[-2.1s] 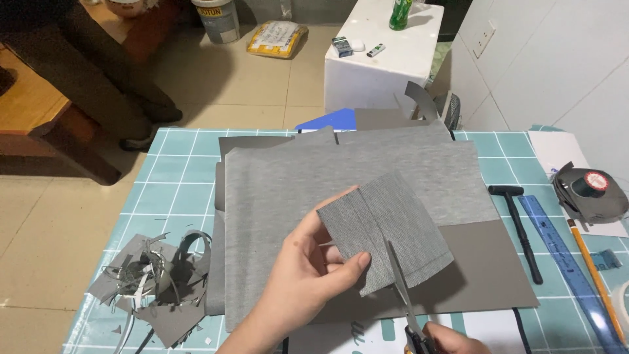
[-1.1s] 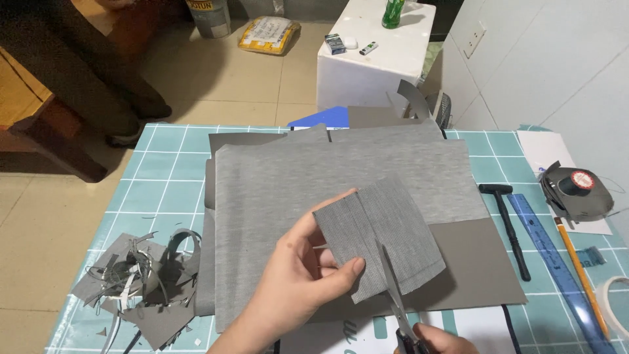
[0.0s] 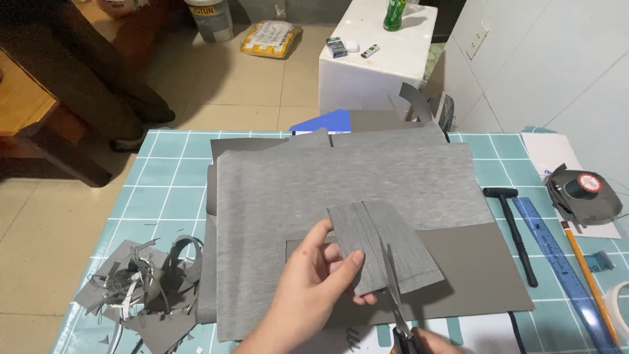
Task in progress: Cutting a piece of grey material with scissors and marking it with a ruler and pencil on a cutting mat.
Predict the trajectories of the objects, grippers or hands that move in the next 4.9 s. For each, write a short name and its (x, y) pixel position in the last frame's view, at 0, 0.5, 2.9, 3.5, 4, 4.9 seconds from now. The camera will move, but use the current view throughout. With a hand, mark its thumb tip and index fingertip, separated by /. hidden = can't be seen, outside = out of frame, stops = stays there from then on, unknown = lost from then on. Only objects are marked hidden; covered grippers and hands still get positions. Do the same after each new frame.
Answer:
marked grey fabric piece: (378, 246) (376, 247) (373, 243) (386, 264) (384, 262) (378, 286)
left hand: (361, 254)/(359, 233) (362, 257)/(361, 226) (348, 239)/(329, 258) (366, 262)/(345, 275) (365, 260)/(343, 273) (368, 262)/(324, 285)

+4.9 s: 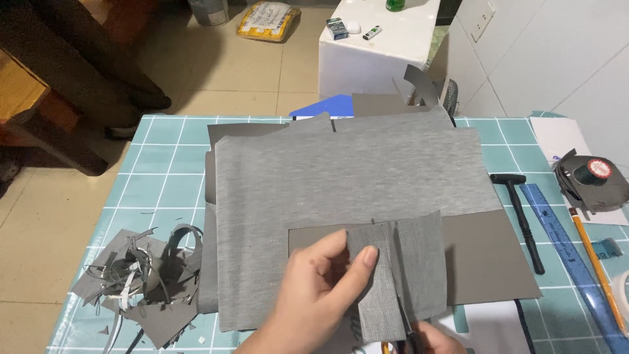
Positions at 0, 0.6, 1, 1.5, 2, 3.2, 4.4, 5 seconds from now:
orange-handled scissors: (400, 297) (399, 293) (397, 290) (394, 291) (394, 290) (488, 270) (465, 267) (465, 267)
blue plastic ruler: (566, 258) (566, 258) (566, 258) (566, 258) (566, 258) (566, 258) (593, 273) (585, 311)
marked grey fabric piece: (383, 278) (379, 277) (378, 277) (374, 279) (375, 284) (369, 237) stops
left hand: (373, 254)/(327, 277) (371, 251)/(329, 276) (370, 250)/(327, 274) (369, 249)/(326, 273) (365, 246)/(334, 279) (371, 303)/(408, 320) (386, 312)/(424, 290) (388, 288)/(387, 264)
right hand: (397, 351)/(389, 328) (399, 330)/(385, 319) (389, 353)/(379, 323) (398, 318)/(384, 334) (399, 321)/(389, 327) (464, 305)/(438, 298) (588, 285)/(601, 278) (567, 325)/(594, 329)

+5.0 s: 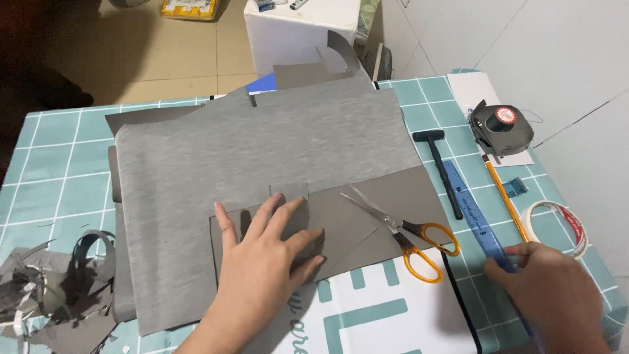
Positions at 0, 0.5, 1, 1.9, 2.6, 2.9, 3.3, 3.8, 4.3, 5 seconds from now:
blue plastic ruler: (491, 246) (507, 236) (385, 311) (368, 327) (361, 320) (363, 315) (491, 243) (497, 233) (495, 233) (480, 242)
dark grey fabric strip: (344, 236) (344, 236) (344, 236) (344, 236) (344, 236) (344, 236) (344, 236) (360, 235) (384, 258) (378, 284)
left hand: (318, 259)/(316, 235) (308, 255)/(310, 240) (297, 233)/(298, 227) (306, 256)/(311, 251) (312, 260)/(313, 255) (311, 259)/(314, 254) (342, 267)/(342, 234) (344, 255)/(348, 248) (337, 268)/(352, 260) (328, 278)/(356, 272)
right hand: (485, 261)/(508, 260) (518, 257)/(525, 258) outside/(421, 345) (448, 348)/(439, 347) outside outside (518, 308)/(515, 295) (500, 268)/(514, 247) (486, 249)/(496, 243) (406, 274)/(400, 269)

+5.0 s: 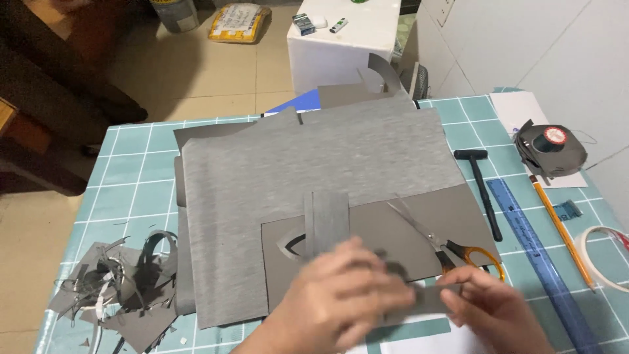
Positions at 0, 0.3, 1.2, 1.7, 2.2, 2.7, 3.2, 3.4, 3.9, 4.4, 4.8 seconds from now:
blue plastic ruler: (538, 258) (538, 258) (538, 258) (538, 258) (538, 258) (538, 258) (538, 258) (538, 258) (538, 258) (547, 262) (432, 260)
marked grey fabric piece: (327, 222) (331, 230) (301, 186) (313, 205) (313, 205) (313, 205) (313, 206) (335, 222) (366, 268) (330, 233) (325, 236)
dark grey fabric strip: (423, 300) (448, 279) (523, 211) (424, 257) (131, 240) (166, 255) stops
left hand: (378, 289)/(404, 286) (327, 238)/(302, 224) (282, 200)/(275, 204) (328, 231)/(302, 182) (133, 256)/(121, 252) (180, 235)/(160, 214) (301, 232)/(275, 214) (334, 237)/(304, 185) (346, 265)/(348, 256) (326, 251)/(304, 227) (318, 277)/(333, 248)
right hand: (447, 295)/(440, 289) (471, 276)/(462, 288) (550, 238)/(557, 228) (454, 249)/(451, 235) (404, 268)/(394, 251) (329, 216)/(351, 192) (336, 223)/(340, 222) (366, 240)/(366, 240) (484, 242)/(485, 229) (547, 272)/(563, 276) (466, 292)/(462, 282)

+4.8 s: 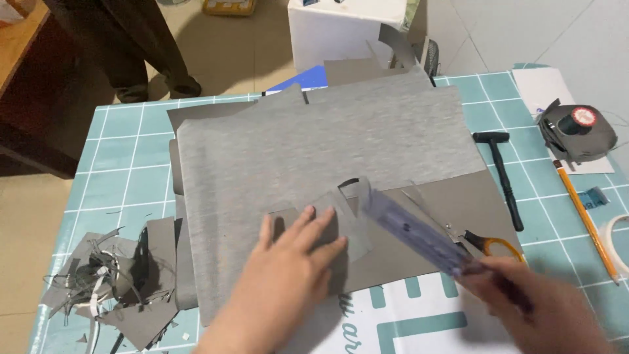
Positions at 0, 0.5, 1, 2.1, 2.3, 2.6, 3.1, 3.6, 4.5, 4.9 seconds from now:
blue plastic ruler: (447, 251) (421, 238) (434, 201) (417, 184) (423, 183) (428, 181) (427, 177) (428, 177) (437, 187) (426, 174)
marked grey fabric piece: (334, 226) (360, 240) (366, 246) stops
left hand: (327, 271)/(343, 240) (362, 298)/(364, 253) (365, 284)/(359, 255) (361, 278)/(357, 251) (361, 273)/(359, 249) (364, 268)/(361, 252) (361, 268)/(359, 253) (361, 269)/(360, 253) (366, 268)/(364, 277) (365, 262)/(359, 285)
right hand: (482, 284)/(477, 274) (460, 273)/(457, 244) (433, 219)/(450, 212) (417, 213)/(439, 204) (419, 216)/(440, 206) (417, 213)/(440, 208) (407, 205)/(440, 212) (409, 206)/(440, 212) (414, 211)/(444, 212) (406, 208)/(444, 212)

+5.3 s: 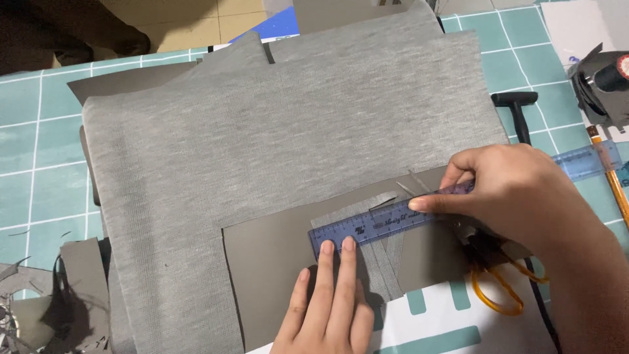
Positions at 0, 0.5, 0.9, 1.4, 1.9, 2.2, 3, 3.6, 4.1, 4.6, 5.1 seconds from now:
blue plastic ruler: (463, 200) (464, 200) (459, 199) (450, 198) (451, 198) (455, 196) (468, 192) (469, 193) (488, 206) (471, 298) (428, 301)
left hand: (360, 288)/(354, 320) (359, 284)/(355, 320) (357, 281)/(354, 317) (350, 291)/(354, 325) (351, 289)/(355, 323) (356, 274)/(356, 313) (400, 295)/(368, 227) (397, 294)/(368, 225) (401, 304)/(374, 231) (354, 282)/(351, 234) (364, 314)/(358, 260)
right hand: (408, 202)/(459, 208) (408, 202)/(459, 208) (413, 205)/(457, 206) (419, 206)/(459, 207) (417, 204)/(457, 205) (415, 204)/(457, 203) (410, 201)/(456, 205) (410, 200)/(451, 201) (428, 220)/(477, 212) (486, 313)/(469, 300) (458, 334)/(442, 300)

